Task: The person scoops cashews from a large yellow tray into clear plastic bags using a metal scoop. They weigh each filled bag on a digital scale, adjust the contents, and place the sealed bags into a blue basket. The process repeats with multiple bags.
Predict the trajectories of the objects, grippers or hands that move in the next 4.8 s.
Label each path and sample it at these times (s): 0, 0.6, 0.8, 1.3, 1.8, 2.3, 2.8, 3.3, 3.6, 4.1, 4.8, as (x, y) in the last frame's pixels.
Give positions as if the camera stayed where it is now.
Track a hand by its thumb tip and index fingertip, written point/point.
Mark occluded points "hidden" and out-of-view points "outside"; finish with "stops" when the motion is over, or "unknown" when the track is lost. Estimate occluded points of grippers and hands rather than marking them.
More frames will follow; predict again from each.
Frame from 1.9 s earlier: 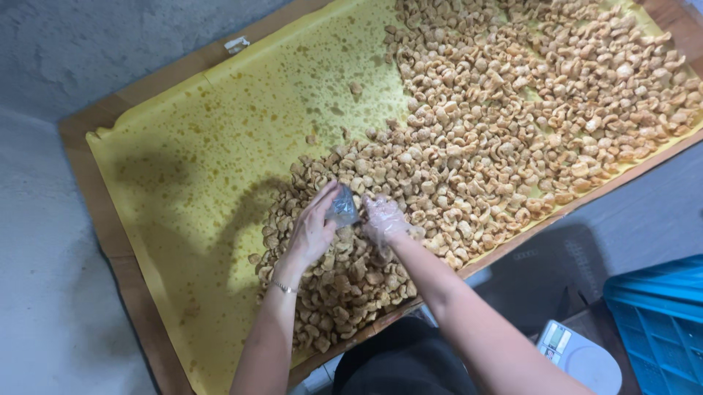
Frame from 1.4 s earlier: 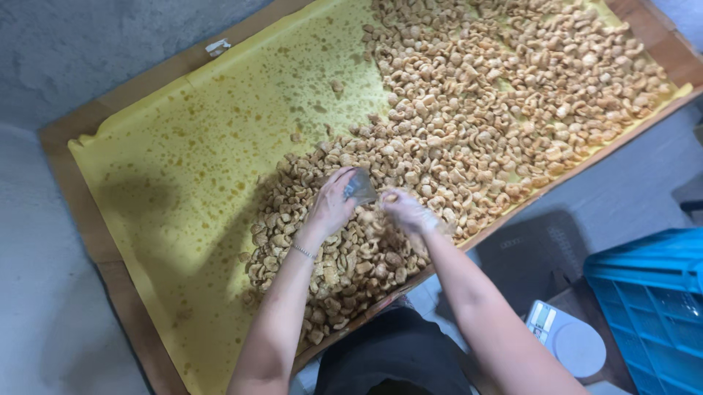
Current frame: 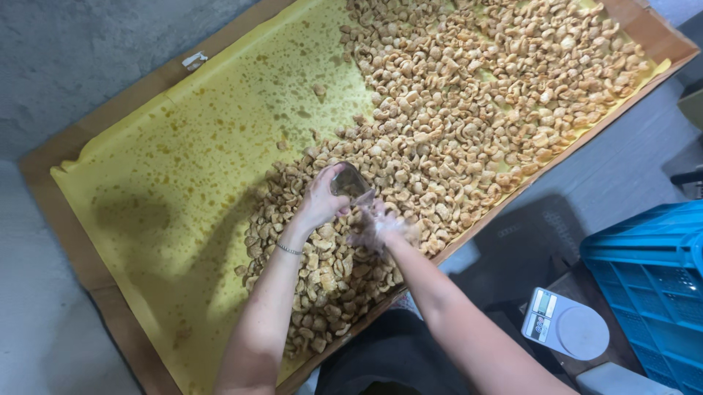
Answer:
clear plastic bag: (350, 184) (336, 187) (337, 185) (383, 179) (383, 168) (360, 185) (359, 185) (353, 177) (362, 182) (380, 184) (344, 195)
handful of golden snack pieces: hidden hidden hidden hidden hidden hidden hidden hidden (411, 171) (382, 187) hidden
left hand: (344, 201)/(341, 165) (331, 201)/(326, 166) (331, 201)/(327, 164) (383, 197)/(368, 152) (382, 193)/(374, 151) (354, 188)/(354, 155) (353, 192)/(346, 159) (342, 192)/(343, 156) (353, 197)/(354, 161) (377, 193)/(376, 160) (333, 205)/(333, 178)
right hand: (349, 244)/(350, 216) (354, 245)/(353, 218) (360, 232)/(356, 218) (411, 151)/(421, 125) (406, 142)/(397, 130) (392, 226)/(393, 213) (378, 259)/(370, 239) (387, 251)/(369, 230) (404, 181)/(411, 160) (420, 146)/(414, 137) (366, 254)/(364, 237)

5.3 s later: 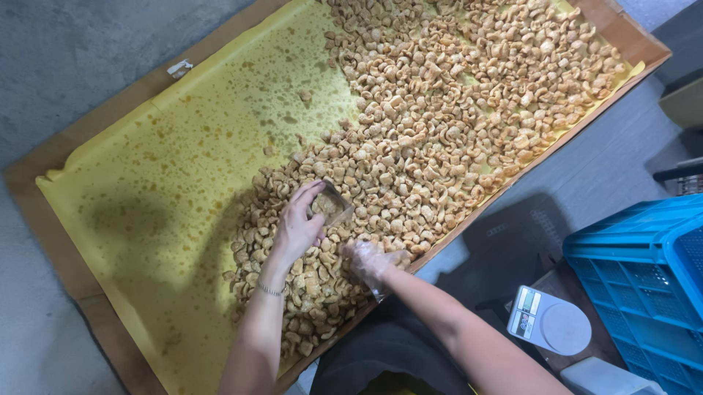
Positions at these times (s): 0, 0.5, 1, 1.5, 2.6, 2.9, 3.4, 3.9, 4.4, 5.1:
clear plastic bag: (331, 205) (351, 196) (354, 195) (335, 197) (362, 195) (366, 197) (335, 218) (373, 158) (552, 206) (689, 387)
left hand: (316, 220)/(321, 187) (341, 203)/(346, 173) (345, 209)/(349, 177) (327, 209)/(333, 177) (350, 208)/(362, 178) (352, 211)/(366, 182) (324, 204)/(336, 189) (347, 137)/(352, 112) (578, 238)/(567, 203) (674, 383)/(675, 376)
right hand: (354, 271)/(341, 253) (391, 200)/(384, 173) (380, 178)/(364, 160) (384, 227)/(374, 222) (414, 185)/(390, 162) (383, 203)/(360, 198) (400, 209)/(387, 189) (397, 187)/(384, 184) (530, 235)/(519, 222) outside

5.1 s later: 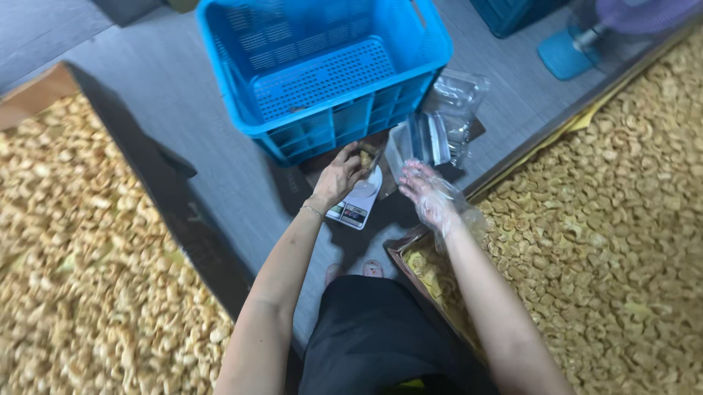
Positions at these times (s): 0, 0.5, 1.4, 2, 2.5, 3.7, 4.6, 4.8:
clear plastic bag: (367, 161) (379, 157) (368, 154) (260, 189) outside outside outside outside
left hand: (365, 172)/(360, 167) (387, 176)/(384, 145) (368, 148)/(365, 140) (222, 175)/(207, 182) outside outside outside outside
right hand: (412, 178)/(410, 166) (425, 177)/(425, 168) (418, 179)/(417, 170) (313, 202)/(290, 193) outside outside outside outside

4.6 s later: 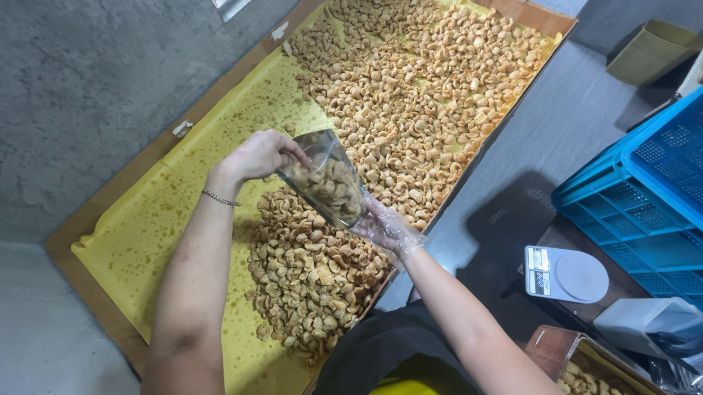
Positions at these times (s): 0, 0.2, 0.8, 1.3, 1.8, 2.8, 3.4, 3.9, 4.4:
clear plastic bag: (325, 179) (327, 181) (334, 181) (328, 183) (327, 181) (342, 171) (327, 182) (315, 206) (328, 205)
left hand: (290, 165)/(309, 162) (307, 165)/(314, 159) (326, 176)/(314, 167) (317, 178)/(313, 166) (317, 178)/(320, 171) (330, 155)/(324, 151) (301, 186)/(304, 161) (300, 216)/(306, 192) (319, 206)/(326, 184)
right hand: (369, 200)/(357, 189) (369, 198)/(355, 188) (372, 197)/(360, 188) (373, 195)/(361, 186) (371, 195)/(357, 188) (368, 196)/(354, 188) (371, 203)/(368, 198) (359, 258)/(357, 260) (325, 191)/(321, 189)

